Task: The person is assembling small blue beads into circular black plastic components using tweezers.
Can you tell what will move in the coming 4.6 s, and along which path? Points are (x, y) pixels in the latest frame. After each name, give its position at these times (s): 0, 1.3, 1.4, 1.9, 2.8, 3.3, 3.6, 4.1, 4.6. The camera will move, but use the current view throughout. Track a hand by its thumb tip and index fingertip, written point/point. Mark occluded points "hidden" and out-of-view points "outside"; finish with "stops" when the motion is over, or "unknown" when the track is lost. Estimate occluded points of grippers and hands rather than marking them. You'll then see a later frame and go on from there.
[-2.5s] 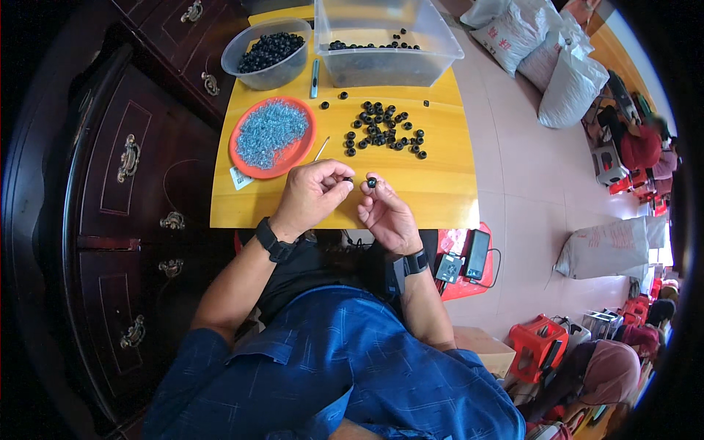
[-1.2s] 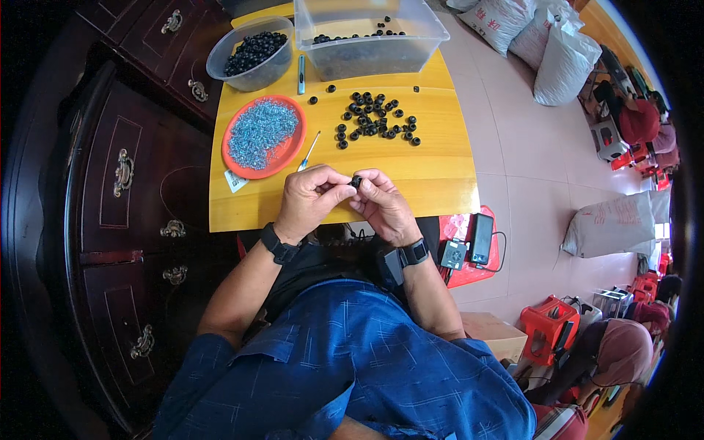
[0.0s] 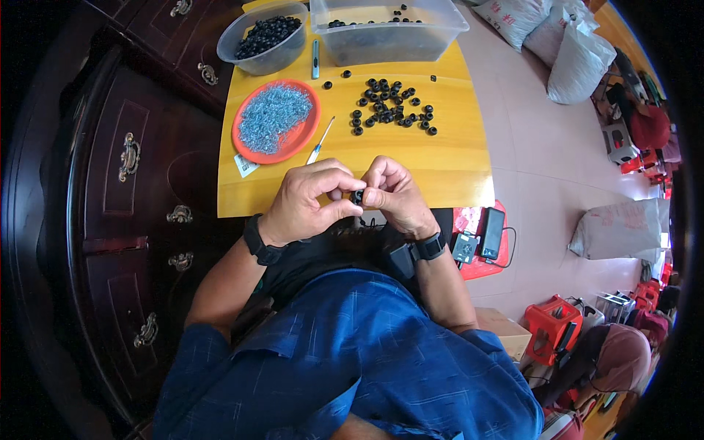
black plastic ring: (357, 197) (360, 176) (361, 169) (362, 159) hidden hidden hidden hidden hidden
pinch of small blue pieces: hidden hidden hidden hidden hidden hidden (306, 137) (336, 167) (355, 167)
left hand: (358, 206)/(358, 190) (360, 182)/(359, 165) (361, 178)/(362, 160) (369, 169)/(365, 154) (273, 134)/(276, 127) (290, 138)/(288, 138) (300, 140)/(298, 139) (331, 171)/(329, 165) (353, 164)/(352, 173)
right hand: (367, 191)/(374, 186) (361, 171)/(368, 167) (372, 158)/(373, 156) (370, 155)/(359, 162) (367, 145)/(361, 146) (367, 144)/(363, 146) (345, 148)/(342, 151) (344, 158)/(342, 164) (362, 154)/(360, 164)

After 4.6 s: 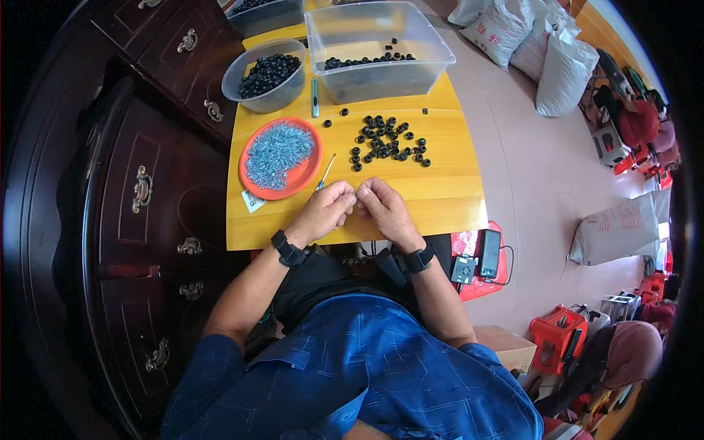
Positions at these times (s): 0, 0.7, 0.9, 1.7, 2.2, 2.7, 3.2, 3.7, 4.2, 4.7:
black plastic ring: hidden hidden hidden hidden hidden (376, 144) (391, 148) (375, 195) (374, 193) (376, 199)
left hand: (354, 198)/(352, 206) (349, 181)/(357, 197) (354, 182)/(359, 196) (360, 185)/(364, 202) (350, 216)/(350, 226) (351, 218)/(351, 226) (351, 215)/(352, 220) (363, 202)/(362, 197) stops
right hand: (362, 188)/(360, 197) (364, 179)/(362, 188) (367, 181)/(366, 189) (400, 157)/(401, 163) (411, 144)/(413, 142) (375, 149)/(381, 142) (397, 146)/(393, 141) (379, 194)/(375, 189) (382, 194)/(371, 185) (383, 199)/(377, 191)

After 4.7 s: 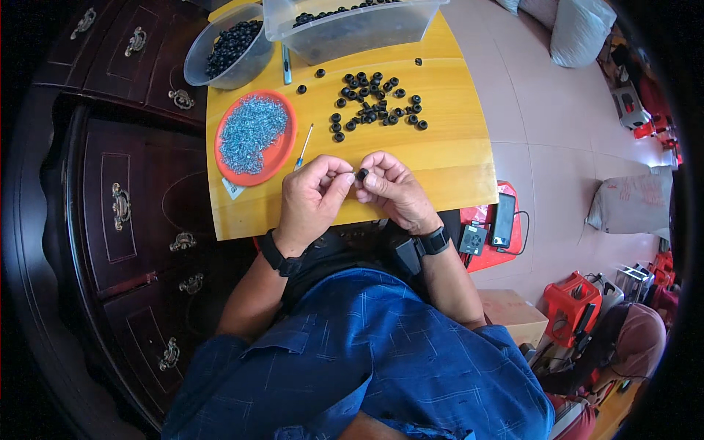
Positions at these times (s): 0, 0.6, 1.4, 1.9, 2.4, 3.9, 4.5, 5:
black plastic ring: (362, 175) (356, 185) (371, 172) (372, 170) (356, 175) (329, 196) (332, 196) (331, 210)
small black plastic insert: hidden hidden (354, 120) (356, 120) hidden (322, 201) (326, 200) hidden
left hand: (346, 176)/(345, 174) (347, 191)/(341, 187) (361, 122)/(356, 116) (356, 127)/(350, 125) (333, 185)/(330, 176) (323, 205)/(318, 196) (325, 205)/(318, 198) (329, 224)/(322, 205)
right hand: (370, 175)/(364, 165) (358, 190)/(354, 179) (385, 170)/(371, 164) (383, 169)/(370, 161) (367, 176)/(358, 168) (341, 191)/(332, 186) (344, 193)/(337, 186) (339, 207)/(333, 201)

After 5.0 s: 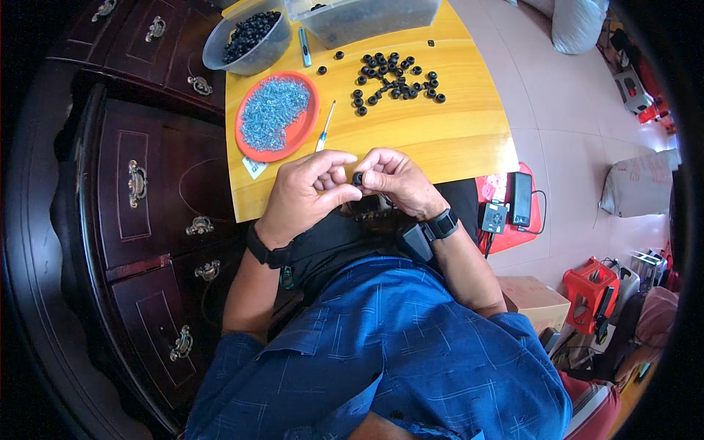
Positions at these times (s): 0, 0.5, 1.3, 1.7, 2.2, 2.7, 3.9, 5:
black plastic ring: (357, 178) (356, 196) (349, 201) (355, 192) hidden hidden hidden hidden
black plastic ring: (412, 93) (412, 93) (412, 93) (412, 93) (412, 93) (412, 105) (398, 134) (372, 157)
left hand: (357, 190)/(349, 171) (358, 215)/(360, 186) (357, 213)/(348, 192) (360, 203)/(358, 189) (258, 77)/(258, 66) (391, 89)/(389, 85) (368, 146)/(367, 141) (360, 159)/(362, 152)
right hand: (366, 174)/(359, 170) (363, 190)/(369, 177) (362, 194)/(369, 178) (360, 187)/(368, 186) (399, 129)/(401, 126) (413, 111)/(418, 102) (405, 140)/(396, 124) (378, 159)/(371, 147)

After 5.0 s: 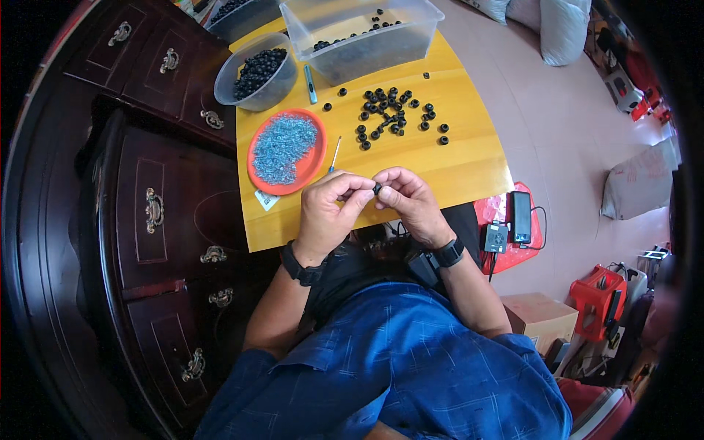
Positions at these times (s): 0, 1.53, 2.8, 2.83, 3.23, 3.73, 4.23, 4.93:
black plastic ring: (377, 189) (409, 171) (394, 171) (391, 172) (380, 183) (376, 185) (376, 191) (372, 209)
small black plastic insert: hidden hidden (368, 175) (367, 178) (371, 187) (369, 190) hidden hidden
left hand: (367, 191)/(368, 185) (392, 184)/(394, 173) (366, 181)/(365, 173) (367, 184)/(366, 176) (368, 193)/(367, 186) (369, 194)/(365, 188) (372, 204)/(367, 191) (378, 224)/(371, 203)
right hand: (383, 190)/(376, 180) (404, 175)/(396, 174) (403, 169)/(391, 166) (401, 169)/(389, 166) (392, 177)/(379, 175) (387, 182)/(377, 178) (383, 185)/(374, 181) (378, 201)/(384, 198)

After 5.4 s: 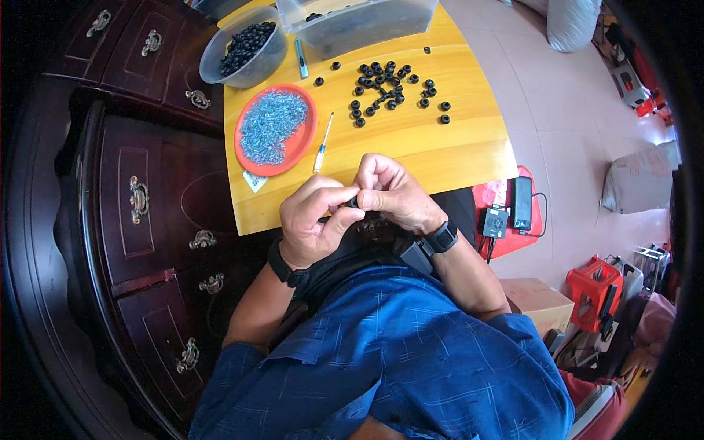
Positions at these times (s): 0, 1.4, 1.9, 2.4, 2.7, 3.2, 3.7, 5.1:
black plastic ring: (424, 103) (424, 103) (424, 103) (424, 103) (424, 103) (424, 103) (426, 103) (375, 162)
left hand: (366, 212)/(356, 190) (362, 222)/(351, 197) (357, 201)/(357, 192) (327, 98)/(330, 84) (403, 86)/(402, 83) (395, 79)/(394, 78) (357, 208)/(354, 206) (356, 173)/(354, 167)
right hand: (361, 195)/(368, 190) (362, 204)/(366, 197) (362, 199)/(368, 195) (384, 152)/(385, 151) (393, 156)/(394, 155) (397, 152)/(395, 150) (421, 108)/(424, 98) (386, 162)/(374, 151)

